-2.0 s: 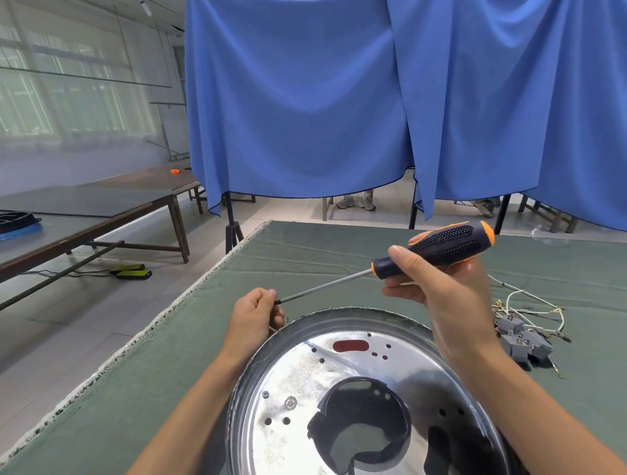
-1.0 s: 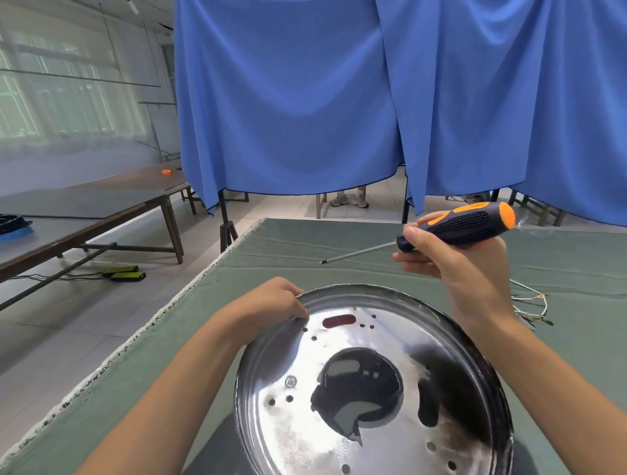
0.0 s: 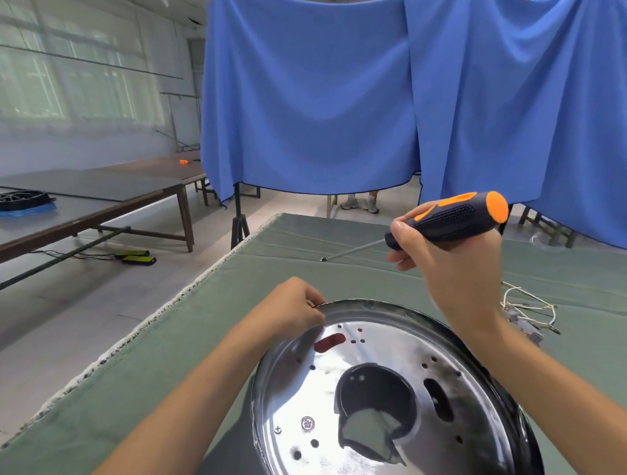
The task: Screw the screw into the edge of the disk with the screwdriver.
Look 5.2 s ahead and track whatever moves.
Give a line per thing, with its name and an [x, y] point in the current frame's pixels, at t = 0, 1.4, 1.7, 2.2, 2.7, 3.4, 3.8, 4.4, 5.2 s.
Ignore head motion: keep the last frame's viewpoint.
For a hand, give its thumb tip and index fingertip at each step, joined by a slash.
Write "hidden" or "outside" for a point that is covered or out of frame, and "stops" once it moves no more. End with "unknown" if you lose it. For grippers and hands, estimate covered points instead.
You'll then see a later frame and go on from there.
black and orange screwdriver: [416, 231] [415, 229] [414, 228] [408, 232] [410, 233] [351, 209] [351, 214] [359, 215] [349, 217]
small screw: [322, 260] [337, 324] [336, 326] [333, 329] [335, 331] [331, 329] [328, 330] stops
left hand: [321, 314]/[328, 317] [310, 318]/[314, 330] [309, 318]/[310, 331] [306, 318]/[308, 328] [305, 317]/[309, 329] [303, 319]/[308, 325] [302, 317]/[308, 322] [302, 317]/[302, 321] [299, 317]/[299, 316]
right hand: [396, 225]/[401, 228] [399, 219]/[412, 224] [399, 217]/[410, 224] [394, 221]/[405, 227] [392, 221]/[407, 229] [333, 180]/[358, 191] [326, 181]/[358, 193] [330, 186]/[367, 195] [319, 194]/[354, 199]

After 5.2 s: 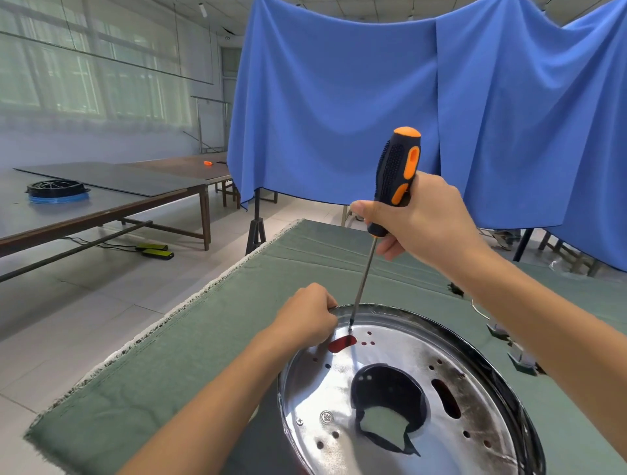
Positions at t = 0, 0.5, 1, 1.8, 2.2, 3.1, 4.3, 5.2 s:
black and orange screwdriver: [379, 226] [383, 228] [383, 227] [397, 227] [383, 228] [381, 234] [377, 227] [366, 231]
left hand: [319, 318]/[322, 316] [320, 316]/[322, 313] [330, 318]/[324, 319] [325, 317]/[328, 317] [323, 319]/[322, 316] [319, 319]/[322, 319] [368, 279]/[366, 293] [327, 318]/[353, 306]
right hand: [354, 203]/[384, 210] [372, 215]/[389, 213] [372, 213]/[392, 199] [383, 207]/[410, 205] [370, 215]/[388, 201] [369, 226]/[376, 223] [361, 166]/[404, 162] [357, 175]/[370, 174]

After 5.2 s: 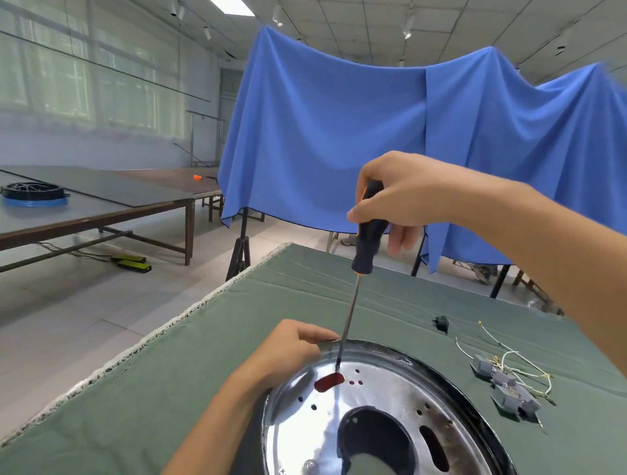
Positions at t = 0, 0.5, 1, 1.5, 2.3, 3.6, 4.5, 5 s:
black and orange screwdriver: [362, 268] [373, 270] [368, 272] [368, 276] [373, 276] [377, 279] [375, 276] [370, 279]
right hand: [356, 213]/[368, 213] [364, 219]/[380, 217] [356, 217]/[379, 215] [353, 220]/[377, 218] [367, 231]/[389, 224] [370, 226]/[400, 228] [362, 238]/[388, 225] [358, 235]/[369, 219]

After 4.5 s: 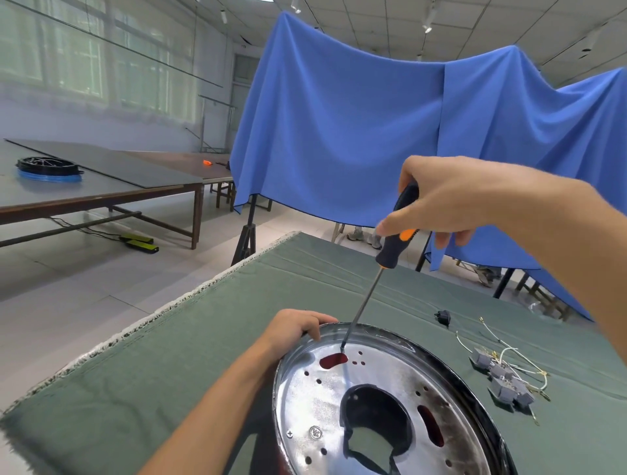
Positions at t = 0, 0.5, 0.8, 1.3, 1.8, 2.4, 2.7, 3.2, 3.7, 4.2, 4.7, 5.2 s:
black and orange screwdriver: [386, 261] [381, 263] [382, 259] [372, 249] [402, 241] [450, 274] [437, 292] [412, 317] [421, 311] [434, 303] [438, 305] [473, 295]
round metal disk with red base: [385, 426] [385, 426] [385, 426] [385, 426] [383, 426] [412, 376] [419, 389] stops
small screw: hidden hidden hidden hidden hidden hidden hidden [312, 315] hidden hidden hidden [338, 275]
left hand: [315, 332]/[339, 318] [314, 332]/[336, 322] [314, 332]/[335, 323] [359, 360]/[355, 315] [337, 344]/[336, 338] [314, 330]/[324, 334] [323, 321]/[325, 333] [307, 310]/[308, 301] [312, 306]/[314, 312] [383, 272]/[386, 274] [367, 268]/[375, 271] [337, 275]/[342, 273]
right hand: [376, 224]/[402, 213] [372, 220]/[383, 206] [373, 195]/[396, 189] [357, 244]/[360, 255] [387, 245]/[386, 253] [422, 278]/[427, 269] [423, 299]/[421, 286] [406, 324]/[397, 308] [403, 314]/[405, 305] [417, 306]/[428, 294] [418, 304]/[426, 289] [477, 275]/[467, 283]

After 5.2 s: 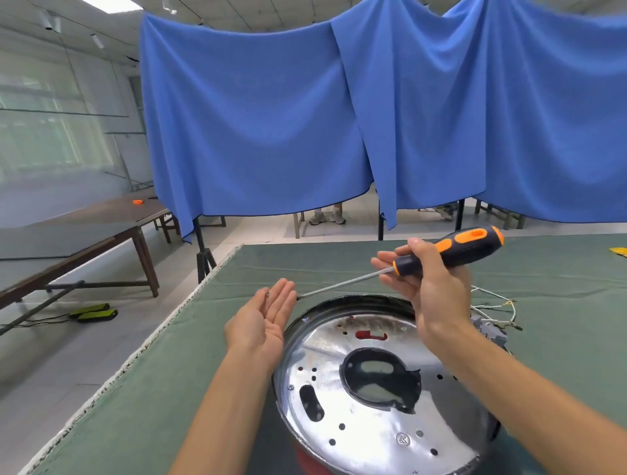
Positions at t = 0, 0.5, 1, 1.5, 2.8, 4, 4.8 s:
black and orange screwdriver: [407, 265] [399, 270] [400, 275] [404, 274] [405, 268] [394, 231] [360, 229]
round metal disk with red base: [382, 385] [382, 385] [382, 385] [382, 385] [382, 385] [395, 376] [379, 347]
small screw: [267, 293] [259, 293] [275, 293] [281, 291] [278, 273] [308, 214] [280, 218]
left hand: [267, 293]/[275, 287] [257, 293]/[263, 288] [270, 291]/[279, 288] [274, 287]/[283, 286] [265, 290]/[270, 284] [308, 303]/[307, 313] [303, 299]/[314, 266]
right hand: [404, 241]/[396, 255] [402, 249]/[395, 258] [410, 252]/[399, 261] [415, 248]/[406, 262] [416, 248]/[411, 265] [377, 227]/[382, 216] [345, 227]/[345, 215]

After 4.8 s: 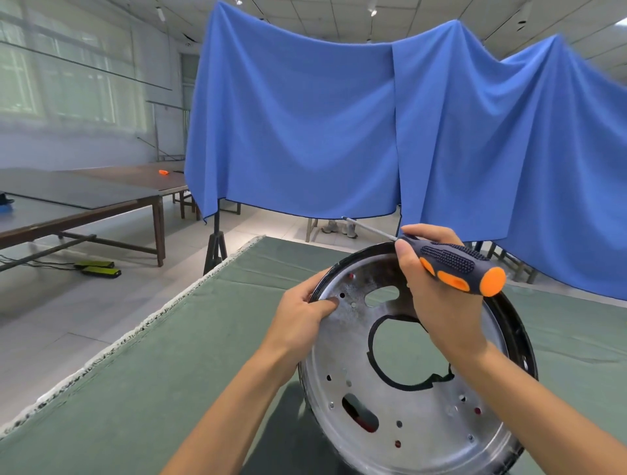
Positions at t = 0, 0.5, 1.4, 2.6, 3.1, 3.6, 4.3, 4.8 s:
black and orange screwdriver: [417, 246] [429, 250] [433, 245] [400, 232] [345, 196] [357, 233] [343, 237] [352, 238]
round metal disk with red base: [413, 360] [417, 364] [381, 335] [383, 333] [401, 359] [407, 399] [408, 408] [408, 407]
small screw: [345, 218] [353, 219] [325, 228] [311, 281] [327, 300] [331, 336] [329, 347] [329, 346]
left hand: [337, 300]/[360, 271] [348, 301]/[359, 273] [311, 306]/[315, 297] [305, 326]/[313, 312] [320, 336]/[334, 319] [313, 354]/[313, 348] [305, 348]/[336, 325] [311, 344]/[335, 327]
right hand: [402, 240]/[406, 230] [409, 243]/[417, 236] [407, 234]/[411, 238] [383, 221]/[398, 244] [336, 191]/[362, 204] [340, 229]/[341, 230] [322, 236]/[333, 221] [330, 233]/[351, 234]

